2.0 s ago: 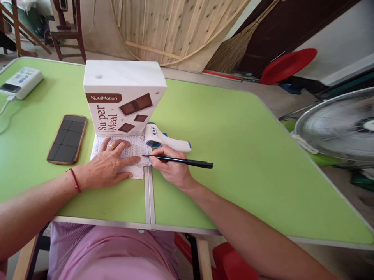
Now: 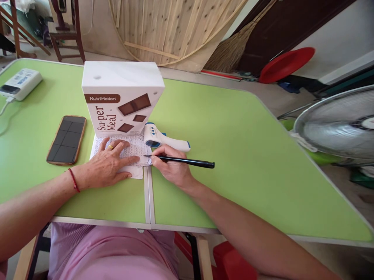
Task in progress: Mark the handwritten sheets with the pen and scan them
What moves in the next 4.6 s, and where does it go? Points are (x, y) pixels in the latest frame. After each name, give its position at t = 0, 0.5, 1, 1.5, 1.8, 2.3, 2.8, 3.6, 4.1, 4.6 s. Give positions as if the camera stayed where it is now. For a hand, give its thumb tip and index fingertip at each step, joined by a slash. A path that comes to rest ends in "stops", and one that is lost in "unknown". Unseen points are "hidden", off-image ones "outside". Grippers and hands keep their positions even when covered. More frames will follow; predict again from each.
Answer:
black pen: (180, 160) (184, 159) (182, 159) (182, 159) (181, 159) (181, 159) (185, 157) (153, 145) (139, 159) (139, 159)
white and blue infrared thermometer: (164, 139) (164, 139) (164, 139) (164, 139) (164, 139) (164, 139) (164, 139) (164, 139) (160, 139) (181, 130)
right hand: (153, 157)/(154, 160) (155, 155)/(156, 159) (154, 156)/(155, 160) (154, 155)/(155, 159) (153, 156)/(154, 159) (153, 156)/(155, 159) (156, 154)/(157, 157) (155, 154)/(151, 148) (160, 148)/(156, 140) (170, 150)/(175, 132)

